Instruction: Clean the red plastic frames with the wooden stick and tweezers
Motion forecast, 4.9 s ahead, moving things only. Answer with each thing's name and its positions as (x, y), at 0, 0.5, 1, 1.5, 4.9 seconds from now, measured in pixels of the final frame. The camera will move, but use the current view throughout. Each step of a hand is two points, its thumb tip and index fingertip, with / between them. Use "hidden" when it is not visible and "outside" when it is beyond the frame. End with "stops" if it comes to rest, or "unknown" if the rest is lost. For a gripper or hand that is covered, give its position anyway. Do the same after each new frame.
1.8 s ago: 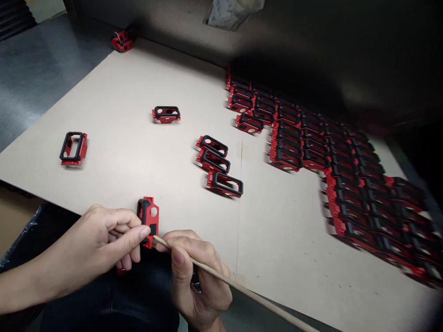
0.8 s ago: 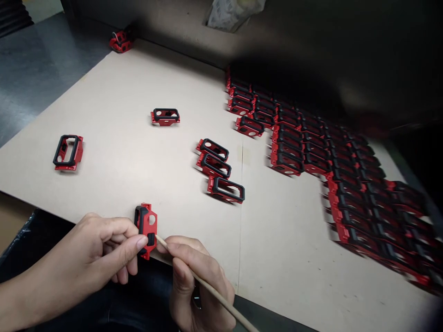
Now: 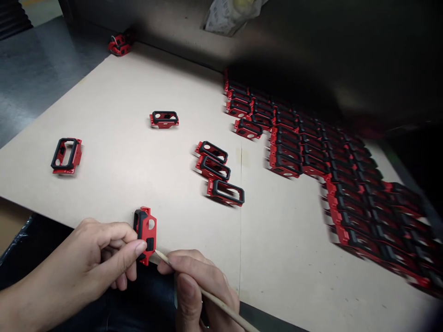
red and black plastic frame: (145, 234) (145, 234) (145, 234) (144, 234) (137, 240)
left hand: (148, 240)/(132, 276) (147, 242)/(131, 276) (148, 242)/(132, 276) (149, 241)/(131, 276) (137, 248)/(129, 279)
right hand: (185, 269)/(166, 265) (186, 270)/(170, 258) (181, 268)/(167, 253) (183, 265)/(176, 243) unknown

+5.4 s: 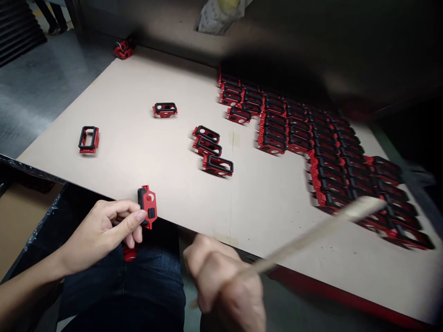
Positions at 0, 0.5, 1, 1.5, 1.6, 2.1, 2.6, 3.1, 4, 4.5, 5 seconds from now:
wooden stick: (284, 252) (167, 230) (148, 239) (145, 237) (145, 236) (142, 236) (140, 233) (145, 234) (133, 302) (171, 286) (151, 250)
red and black plastic frame: (147, 207) (136, 246) (116, 257) (111, 259) (112, 259) (111, 261) (108, 262) (114, 257) (103, 261) (99, 260) (104, 267)
left hand: (148, 213)/(141, 236) (138, 253)/(135, 282) (127, 238)/(135, 231) (105, 220)/(126, 237) (111, 225)/(130, 228) (111, 222)/(129, 235) (112, 228)/(128, 228) (104, 229)/(123, 221) (100, 232)/(121, 237) (106, 285)/(105, 226) (115, 292)/(109, 232)
right hand: (244, 297)/(206, 311) (143, 250)/(141, 265) (122, 264)/(127, 282) (118, 261)/(121, 280) (118, 259)/(121, 280) (115, 258)/(120, 281) (117, 253)/(119, 274) (118, 251)/(124, 267) (111, 270)/(99, 271) (114, 278)/(105, 264) (107, 264)/(111, 280)

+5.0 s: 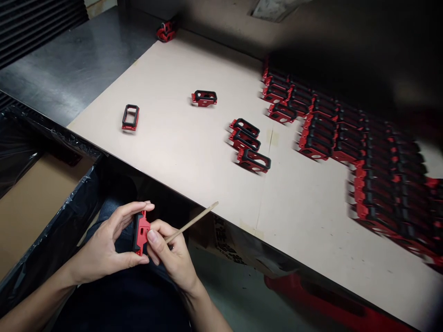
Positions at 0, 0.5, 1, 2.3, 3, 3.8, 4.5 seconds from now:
wooden stick: (186, 227) (187, 227) (197, 232) (246, 243) (229, 220) (217, 219) (214, 219)
red and black plastic frame: (141, 232) (142, 232) (151, 131) (142, 120) stops
red and black plastic frame: (204, 98) (204, 98) (204, 98) (208, 146) (177, 210) (171, 218) (170, 218)
left hand: (147, 256)/(146, 204) (145, 253)/(149, 207) (158, 152)/(156, 111) (216, 150)/(191, 163) (185, 210)/(164, 231) (172, 213)/(164, 233) (172, 230)/(163, 234)
right hand: (148, 230)/(144, 245) (150, 228)/(147, 244) (165, 229)/(152, 239) (216, 226)/(188, 234) (192, 213)/(179, 225) (185, 216)/(177, 233) (181, 216)/(173, 233)

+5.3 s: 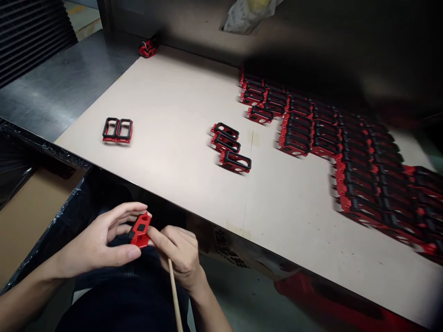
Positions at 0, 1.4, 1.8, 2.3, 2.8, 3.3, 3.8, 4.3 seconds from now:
wooden stick: (174, 295) (205, 236) (198, 238) (194, 237) (194, 247) (194, 271) (197, 283) (198, 281)
left hand: (141, 247)/(146, 210) (138, 242)/(149, 207) (137, 243)/(150, 209) (145, 241)/(152, 207) (149, 207)/(157, 216) (159, 228)/(158, 223) (147, 201)/(157, 223) (147, 203)/(161, 213)
right hand: (152, 238)/(141, 229) (158, 224)/(153, 229) (151, 225)/(147, 244) (148, 230)/(147, 251) (147, 231)/(145, 251) (133, 252)/(150, 265) (131, 251)/(134, 258) (134, 250)/(139, 259)

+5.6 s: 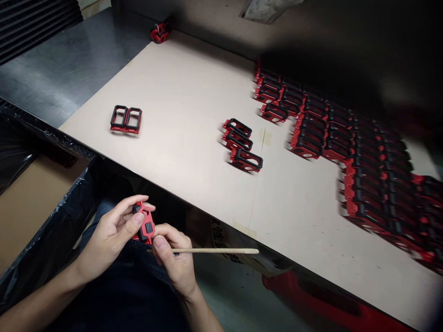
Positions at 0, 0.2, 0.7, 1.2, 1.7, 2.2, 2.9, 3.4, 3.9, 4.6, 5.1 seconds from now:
wooden stick: (208, 251) (206, 249) (205, 242) (191, 301) (202, 294) (236, 278) (213, 263) (207, 262) (206, 249) (187, 246) (214, 262)
red and black plastic frame: (144, 224) (144, 224) (147, 225) (139, 234) (140, 242) (138, 238) (139, 244) (141, 242) (140, 236) (142, 246) (162, 268)
left hand: (146, 209)/(149, 199) (146, 210)/(151, 198) (135, 211)/(143, 196) (127, 228)/(150, 219) (130, 272)/(150, 212) (129, 271)/(145, 207) (129, 268)/(144, 217) (135, 267)/(148, 213) (136, 268)/(148, 207) unknown
right hand: (153, 235)/(141, 241) (152, 234)/(142, 242) (154, 229)/(148, 242) (152, 240)/(140, 237) (151, 243)/(146, 230) (166, 230)/(160, 235) (146, 241)/(150, 252) (145, 238)/(155, 254) (146, 232)/(150, 250) (143, 241)/(151, 245) (166, 250)/(164, 257)

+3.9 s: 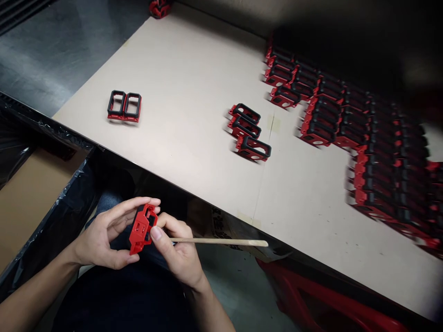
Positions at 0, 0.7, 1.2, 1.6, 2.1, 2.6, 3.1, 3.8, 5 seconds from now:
wooden stick: (211, 241) (190, 237) (219, 253) (223, 249) (203, 231) (195, 228) (192, 228) (194, 229) (196, 229)
red and black plastic frame: (143, 229) (145, 238) (165, 259) (164, 255) (159, 269) (154, 267) stops
right hand: (148, 225)/(153, 242) (146, 233)/(154, 236) (170, 242)/(167, 248) (168, 234)/(155, 243) (158, 249)/(159, 251) (154, 246)/(165, 255) (154, 246)/(163, 255) (156, 249)/(163, 260) (157, 248)/(163, 262)

